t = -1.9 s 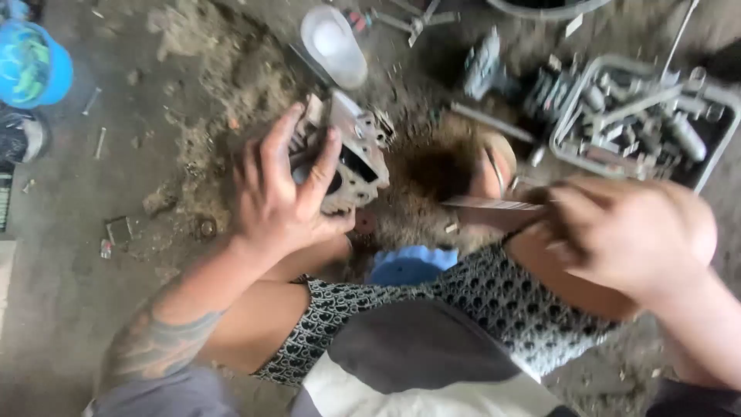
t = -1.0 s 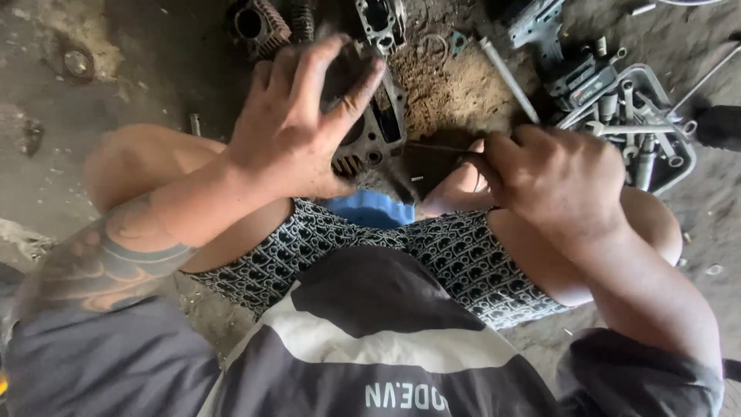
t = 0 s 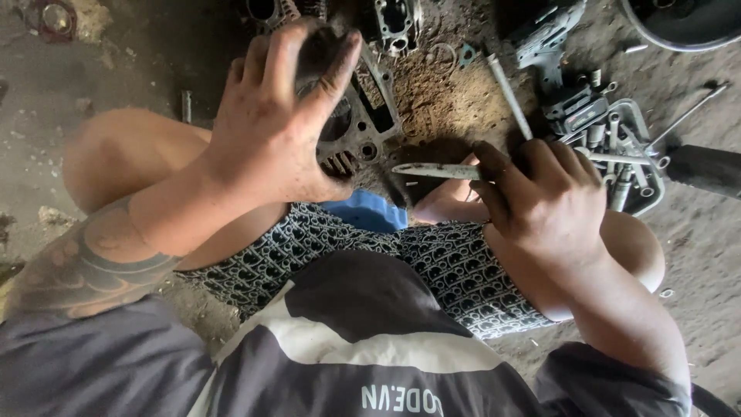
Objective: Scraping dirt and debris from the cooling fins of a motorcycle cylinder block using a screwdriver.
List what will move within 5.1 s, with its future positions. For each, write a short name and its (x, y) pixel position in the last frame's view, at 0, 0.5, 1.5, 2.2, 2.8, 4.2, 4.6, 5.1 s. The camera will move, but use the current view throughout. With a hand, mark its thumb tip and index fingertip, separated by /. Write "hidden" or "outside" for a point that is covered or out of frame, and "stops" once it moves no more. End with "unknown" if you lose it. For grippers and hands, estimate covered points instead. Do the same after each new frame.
finned motorcycle cylinder block: (345, 116) (349, 133) (352, 140) (364, 134) (341, 106) (325, 100) (345, 107) (342, 99)
flat knife-like scraper blade: (472, 173) (470, 150) (473, 145) (490, 153) (461, 170) (424, 150) (418, 155) (410, 142)
left hand: (385, 203)/(353, 40) (362, 208)/(359, 60) (347, 209)/(353, 74) (357, 196)/(348, 73) (317, 163)/outside (327, 167)/(267, 33) (339, 182)/(291, 27) (343, 174)/(278, 16)
right hand: (472, 167)/(481, 147) (442, 168)/(486, 129) (439, 172)/(486, 128) (507, 147)/(494, 132) (469, 172)/(472, 163) (436, 137)/(456, 165) (420, 143)/(447, 158) (413, 146)/(430, 163)

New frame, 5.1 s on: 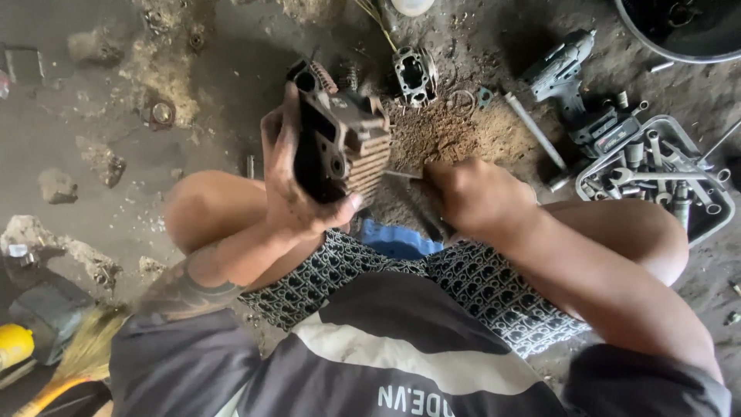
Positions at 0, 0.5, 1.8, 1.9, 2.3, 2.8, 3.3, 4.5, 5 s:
finned motorcycle cylinder block: (345, 148) (351, 154) (346, 155) (344, 158) (346, 160) (323, 159) (318, 180) (329, 168) (346, 173)
flat knife-like scraper blade: (419, 177) (427, 178) (425, 181) (426, 189) (428, 188) (444, 189) (417, 224) (432, 207) (424, 197)
left hand: (351, 204)/(296, 99) (357, 207)/(300, 101) (363, 205)/(299, 94) (367, 206)/(295, 95) (364, 219)/(305, 101) (312, 205)/(336, 97) (265, 220)/(331, 156) (338, 218)/(272, 125) (345, 225)/(300, 113)
right hand: (421, 180)/(440, 194) (419, 174)/(446, 181) (434, 175)/(446, 177) (438, 181)/(447, 184) (438, 185)/(452, 190) (445, 208)/(456, 200) (467, 209)/(446, 215) (487, 197)/(468, 241) (424, 218)/(433, 186)

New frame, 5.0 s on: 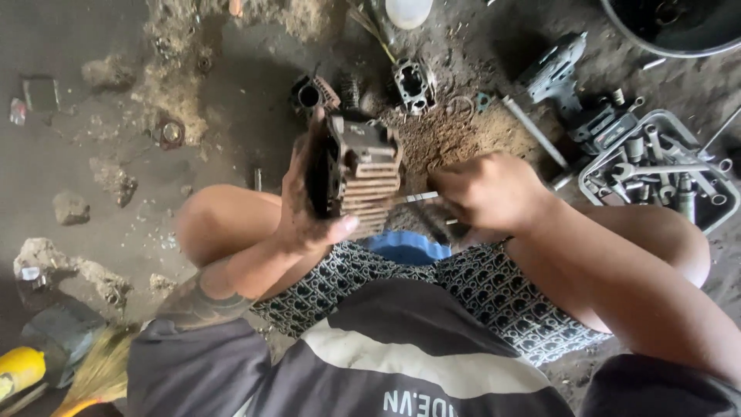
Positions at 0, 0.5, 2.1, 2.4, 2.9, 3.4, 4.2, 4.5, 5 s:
finned motorcycle cylinder block: (359, 171) (359, 168) (336, 196) (371, 205) (367, 190) (333, 160) (361, 140) (354, 141) (369, 149)
flat knife-like scraper blade: (432, 196) (426, 201) (521, 163) (549, 167) (486, 213) (481, 188) (457, 180) (454, 176) (469, 189)
left hand: (359, 221)/(315, 116) (378, 220)/(308, 114) (313, 288)/(256, 209) (391, 256)/(281, 241) (364, 241)/(269, 131) (337, 216)/(240, 114) (370, 192)/(282, 84) (361, 196)/(284, 89) (376, 204)/(291, 92)
right hand: (433, 216)/(440, 185) (450, 204)/(452, 206) (512, 176)/(542, 196) (528, 180)/(547, 184) (479, 259)/(486, 192) (535, 187)/(476, 176) (434, 208)/(468, 164) (433, 213)/(465, 162) (494, 181)/(472, 179)

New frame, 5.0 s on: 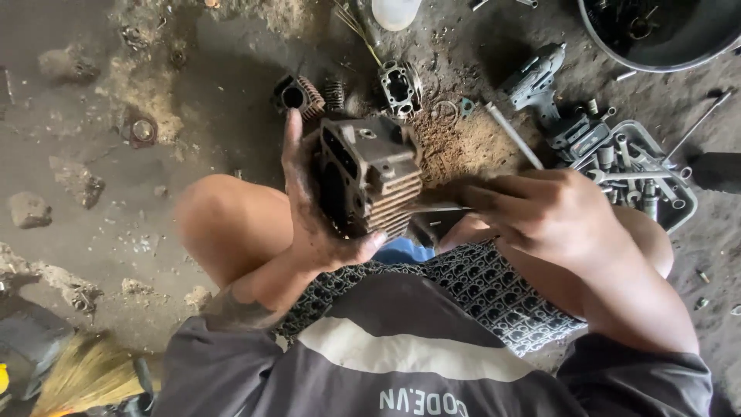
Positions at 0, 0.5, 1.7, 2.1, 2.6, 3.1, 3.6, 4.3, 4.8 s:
finned motorcycle cylinder block: (370, 180) (371, 182) (454, 154) (469, 140) (464, 138) (466, 142) (445, 156) (460, 142) (470, 142)
flat knife-like scraper blade: (461, 208) (453, 206) (545, 201) (489, 206) (468, 204) (461, 202) (452, 195) (450, 192) (464, 202)
left hand: (377, 232)/(293, 124) (383, 231)/(299, 126) (445, 191)/(421, 119) (464, 160)/(453, 110) (458, 152)/(455, 114) (462, 145)/(459, 124) (437, 157)/(442, 125) (454, 143)/(460, 124) (466, 142)/(466, 126)
right hand: (485, 201)/(464, 199) (445, 235)/(448, 203) (551, 217)/(542, 207) (498, 214)/(494, 207) (473, 207)/(484, 213) (466, 202)/(478, 212) (459, 196)/(474, 207) (453, 196)/(475, 210) (462, 201)/(488, 221)

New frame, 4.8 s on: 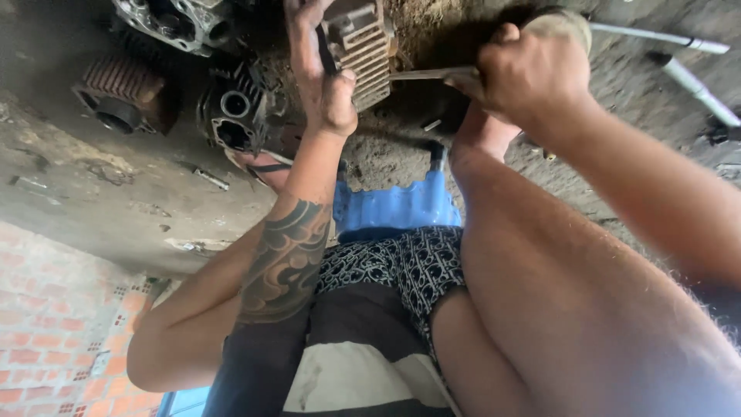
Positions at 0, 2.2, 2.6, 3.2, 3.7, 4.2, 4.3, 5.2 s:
finned motorcycle cylinder block: (357, 49) (368, 62) (365, 69) (369, 64) (366, 62) (364, 54) stops
flat knife-like scraper blade: (454, 72) (433, 79) (434, 75) (430, 79) (433, 79) (458, 66) (468, 52) (463, 45)
left hand: (341, 74)/outside (342, 54)/(329, 21) (327, 64)/(312, 2) (314, 72)/(319, 15) (308, 71)/(321, 13) (325, 67)/(316, 7) (342, 58)/(318, 2) (346, 51)/outside
right hand: (446, 76)/(512, 85) (442, 82)/(485, 75) (441, 76)/(490, 64) (432, 84)/(486, 92) (431, 81)/(490, 89) (456, 73)/(507, 70) (468, 58)/(517, 55) (465, 52)/(505, 44)

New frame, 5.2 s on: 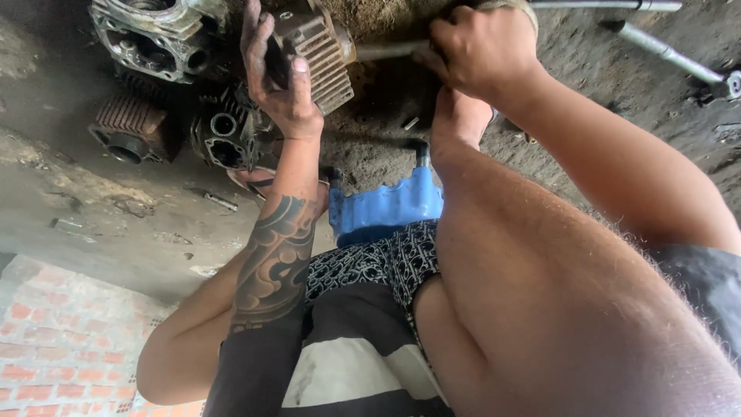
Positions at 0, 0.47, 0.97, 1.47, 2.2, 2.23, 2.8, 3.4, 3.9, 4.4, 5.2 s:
flat knife-like scraper blade: (417, 47) (386, 74) (375, 59) (384, 43) (393, 43) (391, 46) (386, 47) (393, 61) (396, 63) (503, 9) (713, 7)
left hand: (295, 63)/(268, 21) (269, 70)/(267, 23) (268, 67)/(265, 25) (268, 65)/(266, 25) (269, 58)/(267, 23) stops
right hand: (419, 53)/(457, 41) (388, 81)/(432, 69) (373, 70)/(418, 55) (389, 50)/(431, 46) (422, 43)/(442, 61) (422, 43)/(442, 61) (389, 49)/(449, 51) (394, 60)/(459, 64) (380, 68)/(436, 61) (496, 13)/(529, 30) (459, 69)/(474, 40)

